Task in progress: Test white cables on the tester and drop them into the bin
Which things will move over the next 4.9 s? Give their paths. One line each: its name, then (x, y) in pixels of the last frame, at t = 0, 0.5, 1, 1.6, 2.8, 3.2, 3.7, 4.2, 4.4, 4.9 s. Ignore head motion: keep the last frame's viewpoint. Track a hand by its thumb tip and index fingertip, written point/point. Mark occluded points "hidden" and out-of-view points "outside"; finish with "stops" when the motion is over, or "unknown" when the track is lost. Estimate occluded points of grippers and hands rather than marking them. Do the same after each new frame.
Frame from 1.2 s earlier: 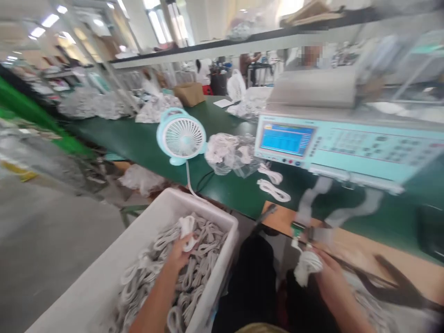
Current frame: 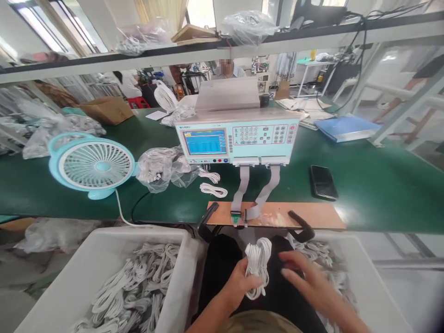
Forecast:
coiled white cable: (263, 262) (266, 257) (253, 273) (249, 259) (247, 247) (247, 245) (246, 249) (245, 244) (246, 247) hidden
coiled white cable: (253, 266) (246, 271) (241, 267) (233, 252) (225, 236) (225, 235) (226, 236) (226, 231) (226, 232) (236, 251)
left hand: (261, 283)/(266, 263) (265, 289)/(260, 271) (255, 278)/(253, 268) (246, 252)/(244, 253) (236, 229)/(234, 239) (236, 229)/(234, 238) (236, 226)/(235, 229) (237, 225)/(238, 227) (239, 227)/(239, 229) unknown
right hand: (288, 268)/(285, 259) (267, 252)/(265, 253) (260, 265)/(255, 262) (250, 238)/(251, 246) (243, 227)/(244, 236) (243, 228)/(243, 235) (242, 230)/(242, 234) (243, 232)/(244, 233) (241, 234)/(244, 239) (283, 260)/(280, 262)

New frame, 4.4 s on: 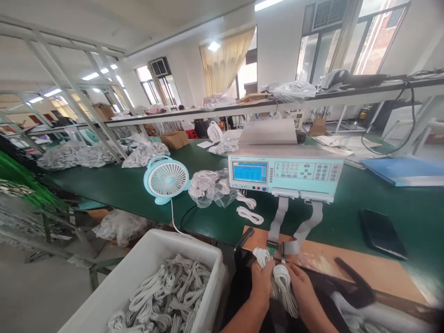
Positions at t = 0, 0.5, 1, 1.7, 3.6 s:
coiled white cable: (263, 263) (275, 288) (292, 324) (286, 288) (279, 290)
right hand: (280, 268)/(282, 276) (332, 319)/(328, 322) (295, 305)/(297, 321) (282, 266)/(283, 276) (277, 268)/(279, 268)

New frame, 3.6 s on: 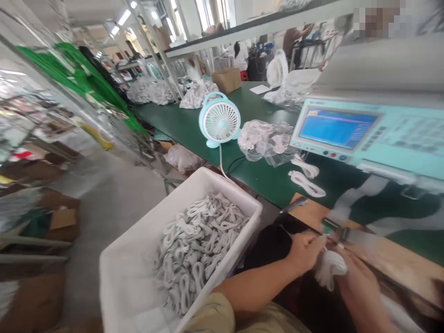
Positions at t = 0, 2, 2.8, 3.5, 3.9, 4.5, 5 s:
coiled white cable: (330, 268) hidden (332, 267) (377, 324) hidden hidden hidden
coiled white cable: hidden hidden (257, 238) (331, 295) (347, 315) (338, 283) (337, 268)
coiled white cable: hidden hidden (243, 213) (311, 253) (326, 275) (321, 253) (318, 249)
left hand: (328, 237)/(326, 254) (231, 217)/(227, 222) (262, 219)/(259, 215) (332, 264)/(327, 258) (347, 290)/(344, 277) (347, 269)/(338, 257) (340, 257)/(334, 258)

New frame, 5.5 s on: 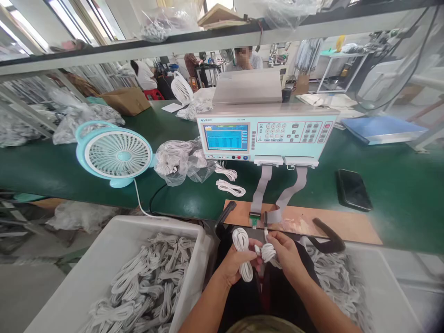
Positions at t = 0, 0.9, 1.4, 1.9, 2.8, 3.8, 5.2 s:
coiled white cable: (243, 252) (241, 238) (243, 232) (243, 230) (280, 265) (269, 256) (264, 254)
left hand: (257, 253)/(260, 246) (255, 232)/(253, 239) (257, 228)/(257, 227) (259, 229)/(257, 227) (285, 277)/(279, 250) (258, 238)/(259, 248) (172, 237)/(176, 235)
right hand: (267, 235)/(268, 242) (267, 235)/(266, 240) (266, 234)/(261, 235) (264, 236)/(264, 239) (287, 263)/(284, 266) (266, 234)/(265, 240) (263, 238)/(264, 235)

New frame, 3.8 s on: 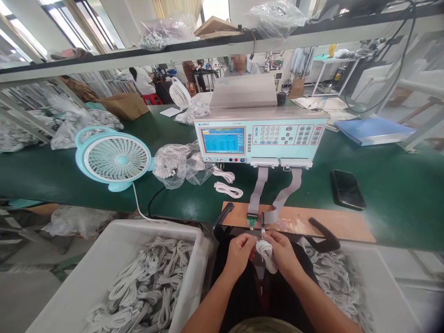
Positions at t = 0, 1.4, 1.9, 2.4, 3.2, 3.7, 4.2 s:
coiled white cable: hidden hidden hidden hidden (252, 281) (271, 301) (262, 300)
left hand: (256, 238)/(257, 248) (170, 239)/(175, 237) (178, 235)/(175, 234) (159, 242)/(157, 244) (262, 239)/(260, 249) (271, 244)/(274, 264) (264, 257)/(264, 261)

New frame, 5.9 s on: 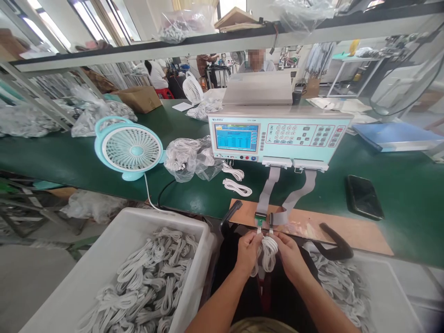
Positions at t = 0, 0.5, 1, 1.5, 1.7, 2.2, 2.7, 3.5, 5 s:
coiled white cable: (255, 265) (256, 268) (256, 270) (278, 283) (276, 275) (289, 272) (274, 290) (270, 256) hidden
left hand: (261, 233)/(263, 243) (262, 226)/(259, 240) (264, 233)/(263, 243) (274, 252)/(269, 254) (273, 246)/(270, 251) (279, 296)/(279, 279) (271, 281)/(276, 284) (264, 238)/(265, 247) (165, 267)/(163, 264)
right hand: (270, 233)/(265, 235) (268, 236)/(266, 236) (268, 241)/(269, 248) (301, 286)/(299, 279) (278, 285)/(277, 280) (294, 269)/(288, 268) (280, 280)/(275, 282) (272, 235)/(271, 243) unknown

